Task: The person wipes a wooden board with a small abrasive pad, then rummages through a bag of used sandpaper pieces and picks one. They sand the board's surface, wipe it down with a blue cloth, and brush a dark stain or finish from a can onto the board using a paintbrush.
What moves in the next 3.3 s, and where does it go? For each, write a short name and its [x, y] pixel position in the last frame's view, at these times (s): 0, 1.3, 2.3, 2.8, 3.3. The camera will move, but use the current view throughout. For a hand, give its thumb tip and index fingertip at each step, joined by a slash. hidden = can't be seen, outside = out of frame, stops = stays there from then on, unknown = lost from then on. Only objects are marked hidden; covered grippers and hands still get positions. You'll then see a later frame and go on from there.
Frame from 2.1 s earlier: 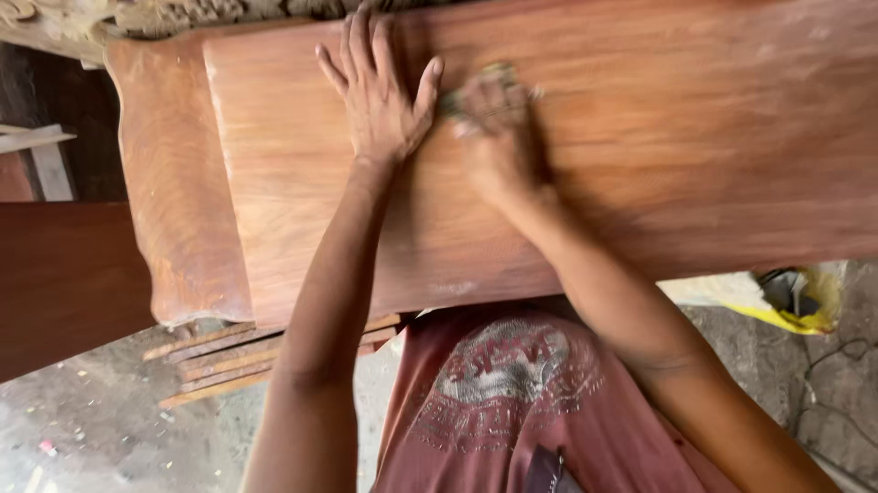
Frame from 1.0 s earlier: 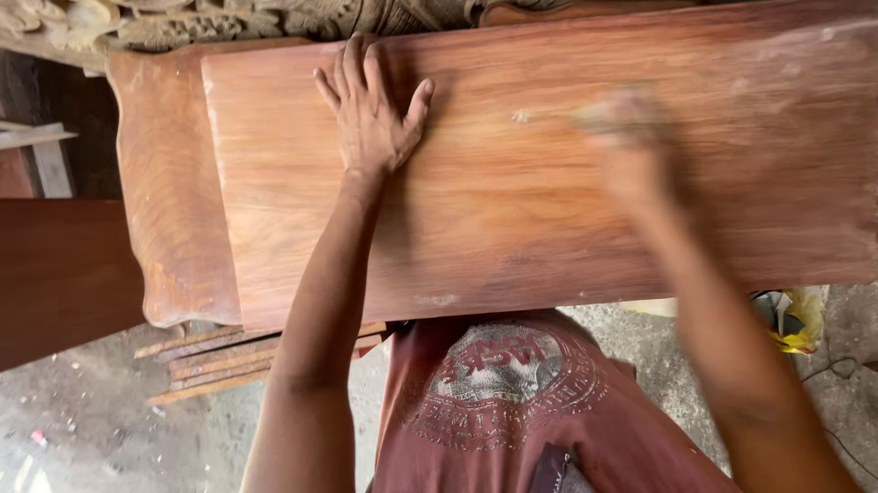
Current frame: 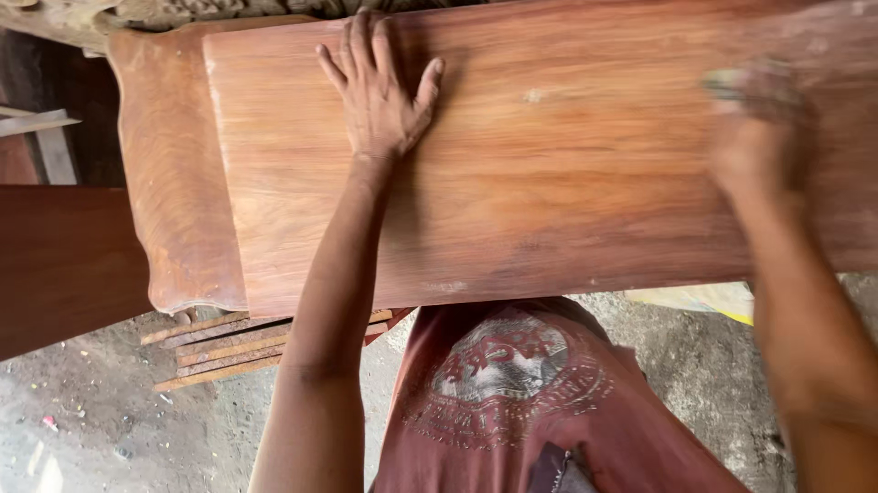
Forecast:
folded sandpaper piece: [744, 86] [631, 8] [771, 23] [548, 119] [496, 215]
left hand: [437, 59]/[377, 19] [432, 74]/[381, 39] [426, 71]/[375, 32] [428, 66]/[371, 27] unknown
right hand: [642, 90]/[638, 72] [616, 38]/[626, 3] [717, 45]/[751, 12] [563, 161]/[574, 129] [522, 242]/[528, 210]

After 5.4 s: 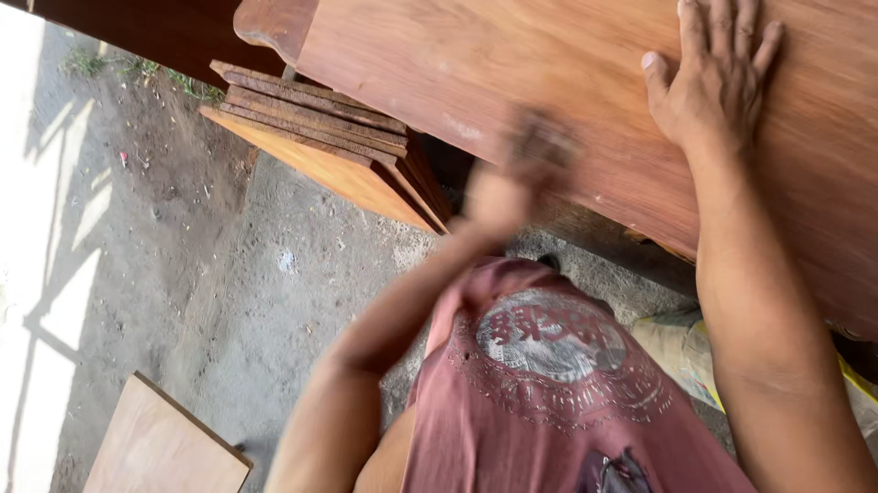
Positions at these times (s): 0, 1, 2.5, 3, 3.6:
folded sandpaper piece: [543, 140] [604, 92] [641, 10] [719, 112] [557, 222]
left hand: [525, 172]/[547, 145] [555, 90]/[580, 54] [585, 1]/outside [657, 122]/[650, 123] [562, 205]/[561, 210]
right hand: [649, 57]/outside [658, 65]/[695, 6] [679, 73]/[707, 30] [806, 71]/[845, 44] [582, 244]/[644, 222]

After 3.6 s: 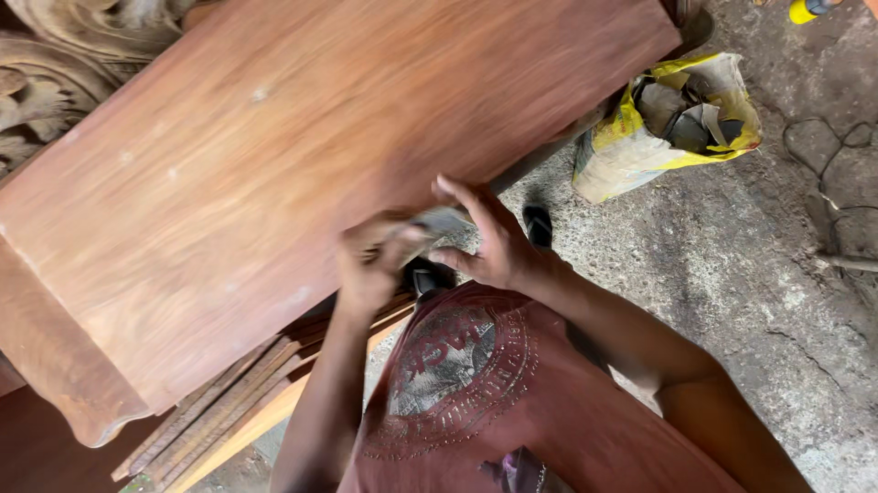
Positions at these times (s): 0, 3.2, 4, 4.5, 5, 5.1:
folded sandpaper piece: [434, 226] [555, 104] stops
blue cloth: hidden [347, 172] outside hidden hidden hidden
left hand: [404, 235]/[409, 237] [261, 363]/[223, 355] outside outside [446, 39]/[386, 25] [450, 38]/[390, 23]
right hand: [439, 245]/[445, 186] [441, 253]/[429, 230] outside unknown

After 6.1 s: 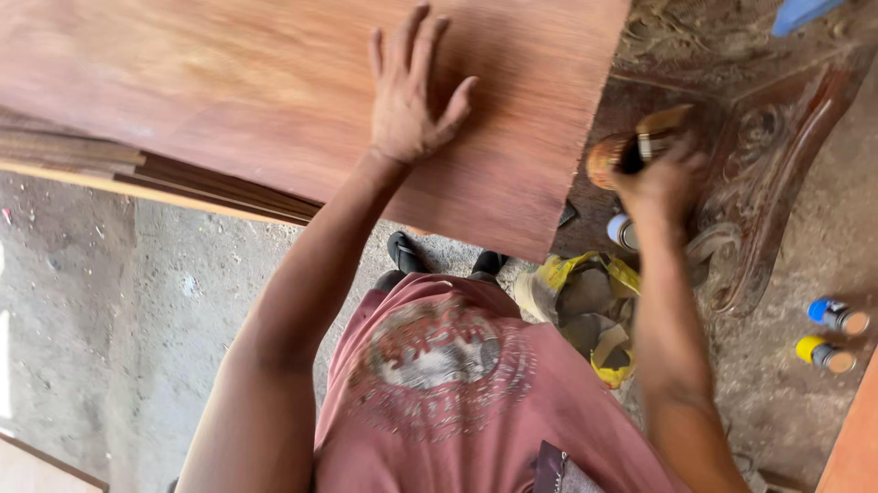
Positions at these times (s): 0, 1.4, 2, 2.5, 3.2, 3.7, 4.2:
can of dark wood stain: [624, 159] [148, 95] [156, 82] [171, 79] [194, 45] [85, 38] [75, 33]
yellow-handled paintbrush: [664, 134] [84, 58] [64, 84] [128, 75] [407, 97] [368, 30] outside
left hand: [470, 82]/[438, 15] [192, 146]/[94, 43] [200, 140]/[95, 35] [214, 141]/[109, 26] [234, 109]/outside [148, 109]/[50, 9] [149, 107]/[33, 13]
right hand: [608, 165]/[698, 127] [103, 100]/[109, 68] [63, 84]/[61, 50] [143, 80]/[118, 56] [432, 107]/[441, 98] [368, 28]/[364, 37] outside

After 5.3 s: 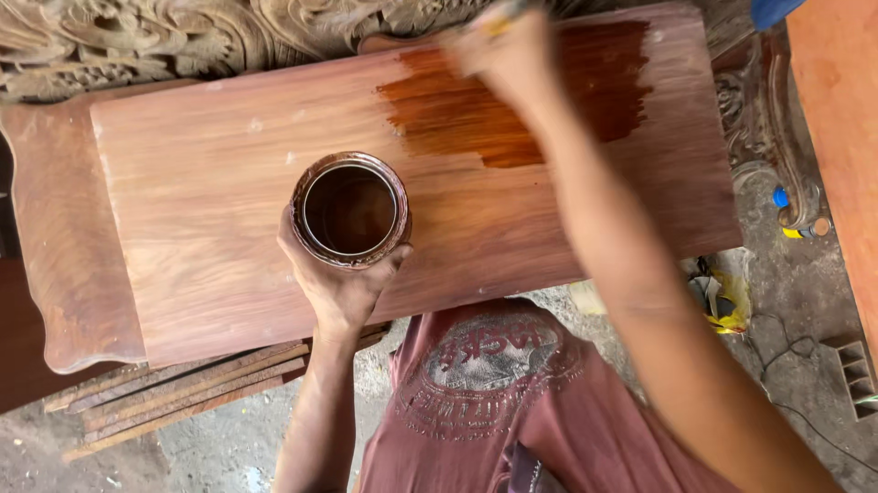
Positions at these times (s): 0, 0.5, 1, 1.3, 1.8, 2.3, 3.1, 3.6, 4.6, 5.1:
can of dark wood stain: [350, 210] [374, 207] [391, 208] [405, 209] [391, 211] [384, 232] [420, 251] [438, 246] [366, 289] [365, 290]
yellow-handled paintbrush: [491, 27] [616, 5] [641, 10] [655, 13] [701, 80] [630, 159] [433, 267] [580, 237] [494, 299] [497, 281]
left hand: [410, 249]/[295, 200] [430, 248]/[319, 194] [441, 250]/[338, 195] [451, 252]/[352, 196] [446, 257]/[337, 198] [433, 276]/[326, 218] [431, 297]/[368, 229] [460, 290]/[381, 229] [409, 336]/[319, 272] [406, 338]/[320, 272]
right hand: [475, 35]/[482, 32] [604, 8]/outside outside [650, 11]/[656, 1] [667, 80]/[655, 96] [620, 161]/[612, 161] [410, 277]/[409, 263] [589, 229]/[595, 221] [502, 309]/[506, 315] [516, 283]/[521, 286]

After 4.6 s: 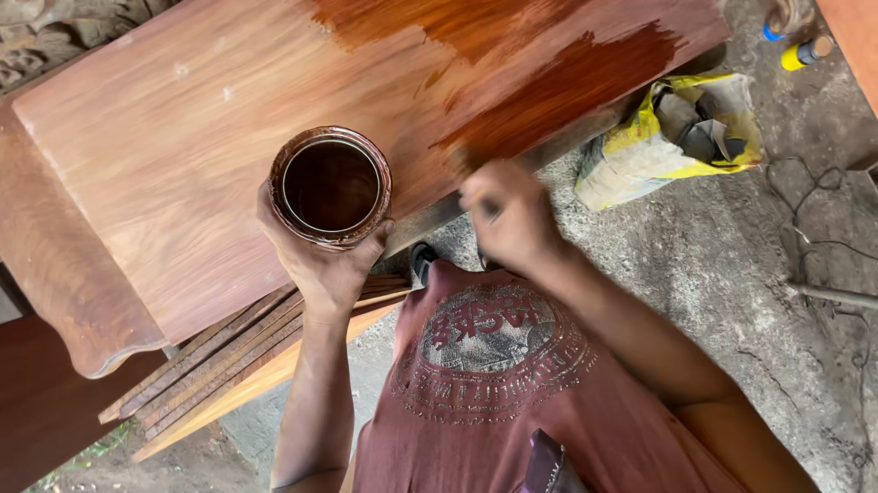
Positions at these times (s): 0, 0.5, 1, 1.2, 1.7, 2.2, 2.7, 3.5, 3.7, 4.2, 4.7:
can of dark wood stain: [331, 186] [329, 187] [319, 184] [323, 182] [350, 162] [389, 136] [405, 140] [398, 124] [402, 123] [397, 127] [392, 128]
yellow-handled paintbrush: [475, 181] [470, 157] [418, 134] outside outside [651, 82] outside outside outside outside outside
left hand: [390, 224]/[277, 181] [388, 226]/[277, 180] [382, 219]/[262, 177] [382, 217]/[267, 176] [411, 198]/[291, 151] [446, 182]/[331, 120] [456, 185]/[348, 119] [461, 163]/[342, 111] [464, 157]/[341, 110] [468, 152]/[335, 123] [460, 154]/[333, 129]
right hand: [486, 188]/[491, 192] [490, 153]/[494, 153] [460, 91]/[469, 97] [559, 23]/[565, 25] outside [679, 65]/[673, 69] outside outside outside outside outside

